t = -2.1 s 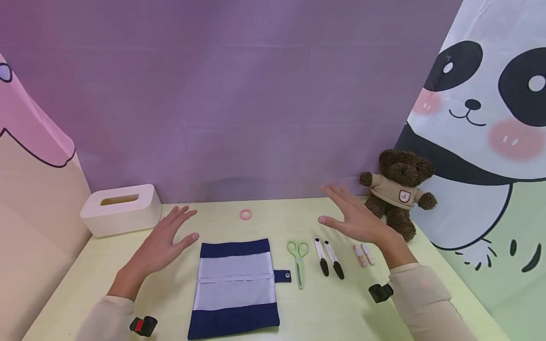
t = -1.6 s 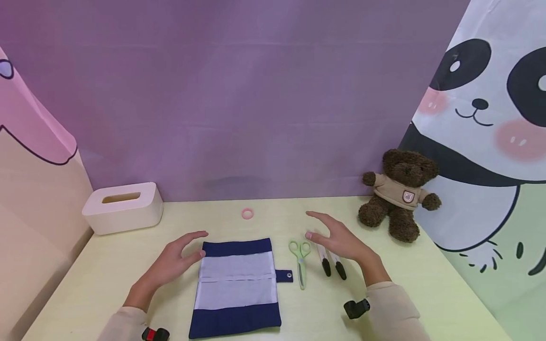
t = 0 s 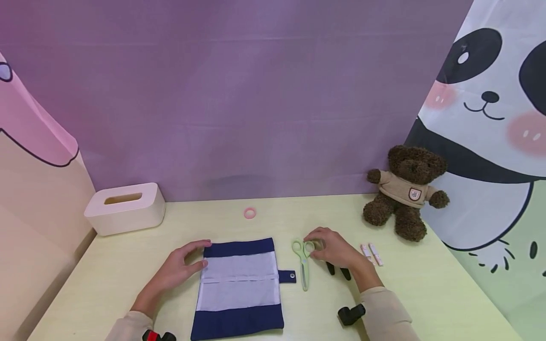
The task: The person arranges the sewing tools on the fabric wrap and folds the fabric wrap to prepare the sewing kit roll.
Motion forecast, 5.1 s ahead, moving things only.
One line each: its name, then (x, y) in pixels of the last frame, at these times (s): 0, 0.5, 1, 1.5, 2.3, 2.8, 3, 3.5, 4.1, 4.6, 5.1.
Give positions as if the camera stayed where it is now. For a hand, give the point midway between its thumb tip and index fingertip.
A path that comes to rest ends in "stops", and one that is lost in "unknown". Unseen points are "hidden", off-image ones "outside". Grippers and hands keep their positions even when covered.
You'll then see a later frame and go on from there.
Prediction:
light green scissors: (305, 260) (302, 260) (301, 257) (300, 255) (292, 254) (282, 254) (282, 255) (282, 250) (256, 244) (234, 246) (219, 245)
left hand: (224, 250) (224, 251) (224, 252) (223, 256) (222, 273) stops
right hand: (315, 245) (316, 243) (315, 238) (314, 237) (311, 236) (297, 234) (297, 235) (299, 230) (276, 223) (254, 223) (240, 225)

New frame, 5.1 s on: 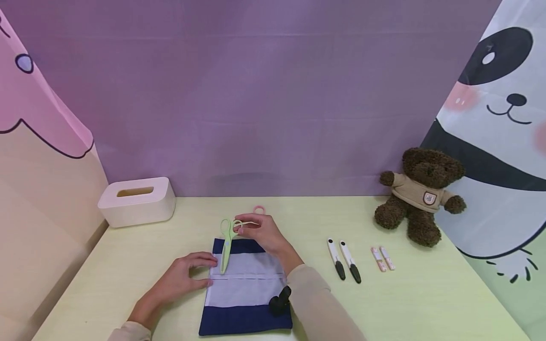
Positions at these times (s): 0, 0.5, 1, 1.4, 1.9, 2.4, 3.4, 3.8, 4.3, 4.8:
light green scissors: (228, 242) (226, 249) (224, 259) (224, 266) (222, 272) (221, 276) (221, 273) (221, 277) stops
right hand: (249, 223) (246, 229) (244, 238) (243, 245) (242, 251) stops

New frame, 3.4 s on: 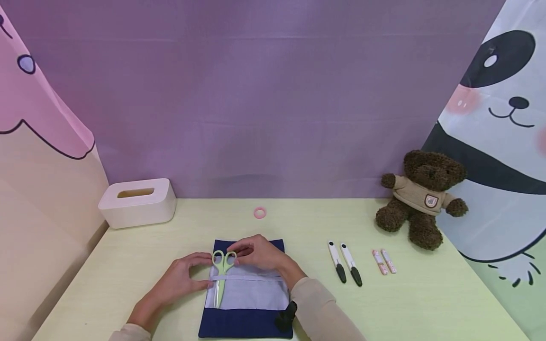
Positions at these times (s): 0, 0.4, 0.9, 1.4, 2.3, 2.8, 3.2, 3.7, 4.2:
right hand: (243, 254) (242, 258) (242, 258) (242, 256) (305, 239) (345, 237) (359, 234) (363, 233) (345, 236)

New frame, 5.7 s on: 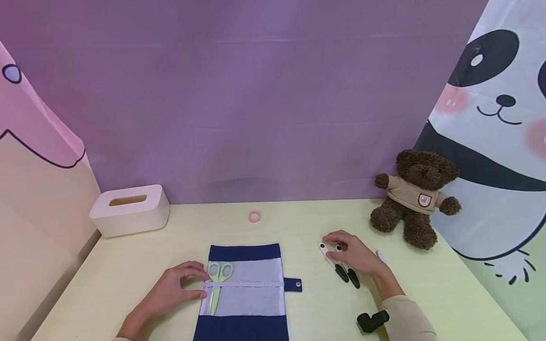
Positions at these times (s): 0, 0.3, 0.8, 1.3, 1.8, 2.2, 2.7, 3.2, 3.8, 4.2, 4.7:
white thread snips with black cap: (334, 262) (333, 261) (333, 255) (335, 247) (325, 236) (296, 234) (257, 242) (238, 256) (239, 259) (237, 266) (235, 274)
right hand: (332, 244) (331, 244) (330, 242) (336, 233) (332, 221) (305, 216) (268, 224) (250, 236) (252, 242) (248, 247) (248, 251)

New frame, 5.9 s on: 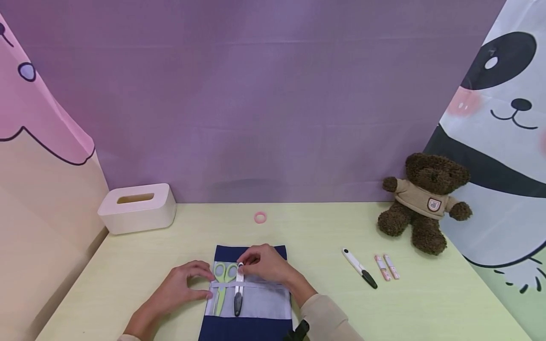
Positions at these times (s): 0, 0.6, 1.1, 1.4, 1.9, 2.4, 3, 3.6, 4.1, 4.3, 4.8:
right hand: (250, 264) (250, 265) (252, 267) (252, 266) (252, 266) (277, 249) (348, 240) (351, 247) (350, 246) (350, 247) (351, 237)

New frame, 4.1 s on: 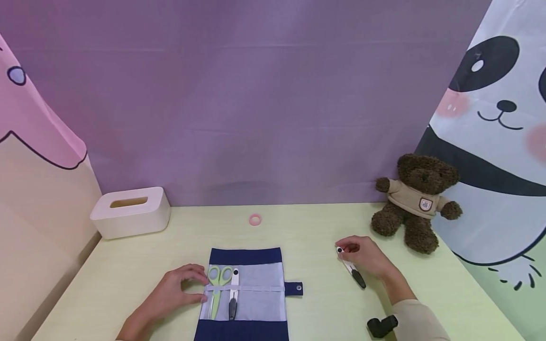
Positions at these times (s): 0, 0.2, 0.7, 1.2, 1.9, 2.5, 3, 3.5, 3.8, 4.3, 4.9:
white thread snips with black cap: (352, 267) (353, 266) (348, 259) (310, 247) (264, 256) (249, 262) (249, 264) (249, 272) (248, 278) (247, 283) (246, 287)
right hand: (344, 247) (344, 247) (345, 238) (318, 225) (274, 233) (260, 239) (261, 242) (260, 250) (260, 255) (259, 260) (259, 262)

